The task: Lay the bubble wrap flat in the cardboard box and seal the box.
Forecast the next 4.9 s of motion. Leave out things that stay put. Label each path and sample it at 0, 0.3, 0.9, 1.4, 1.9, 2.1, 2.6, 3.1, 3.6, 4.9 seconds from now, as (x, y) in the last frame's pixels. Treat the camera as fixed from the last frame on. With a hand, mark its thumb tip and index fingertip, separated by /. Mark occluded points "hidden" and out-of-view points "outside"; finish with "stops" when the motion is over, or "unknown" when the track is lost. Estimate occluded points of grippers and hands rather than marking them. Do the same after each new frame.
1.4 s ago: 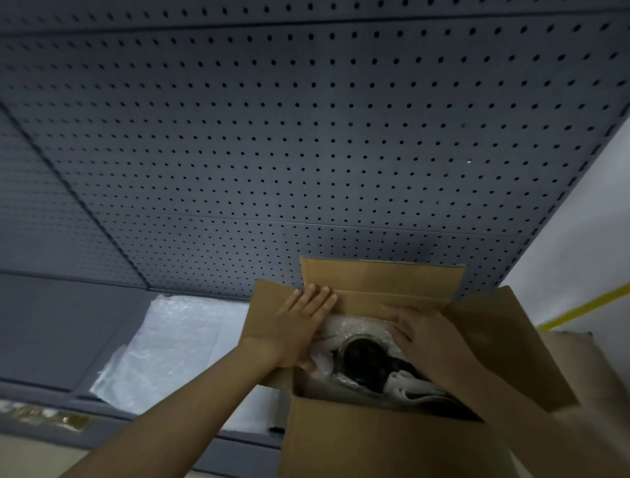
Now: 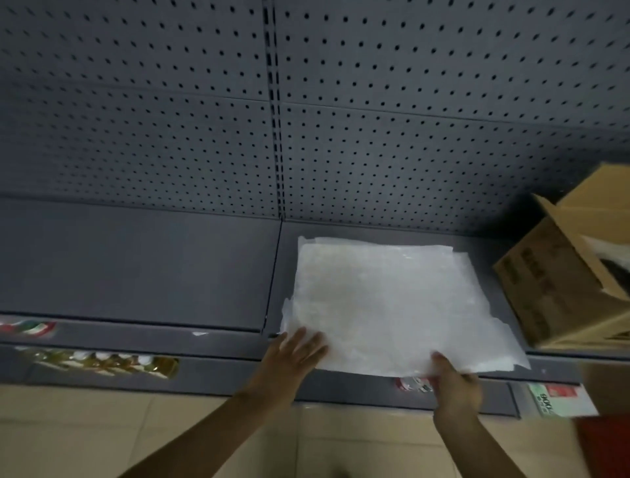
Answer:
white bubble wrap sheet: (392, 307) (355, 305) (335, 314) (399, 363) outside outside outside outside outside outside
brown cardboard box: (576, 271) (576, 271) (576, 271) (576, 271) (576, 271) (576, 271) (576, 271) (576, 271) (576, 271) outside
left hand: (277, 404)/(317, 358) (293, 370)/(322, 344) (250, 334)/(271, 318) (318, 303)/(303, 242) outside outside outside outside (588, 297)/(595, 230) outside
right hand: (436, 351)/(434, 356) (387, 348)/(393, 335) (333, 363)/(329, 364) (479, 396)/(477, 372) outside outside outside outside outside unknown

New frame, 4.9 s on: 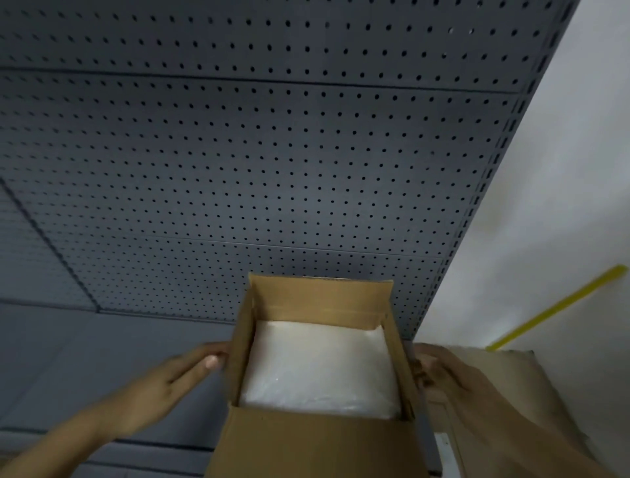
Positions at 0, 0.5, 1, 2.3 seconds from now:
left hand: (222, 362)/(241, 356) (247, 414)/(264, 389) (266, 364)/(241, 292) (263, 342)/(280, 319)

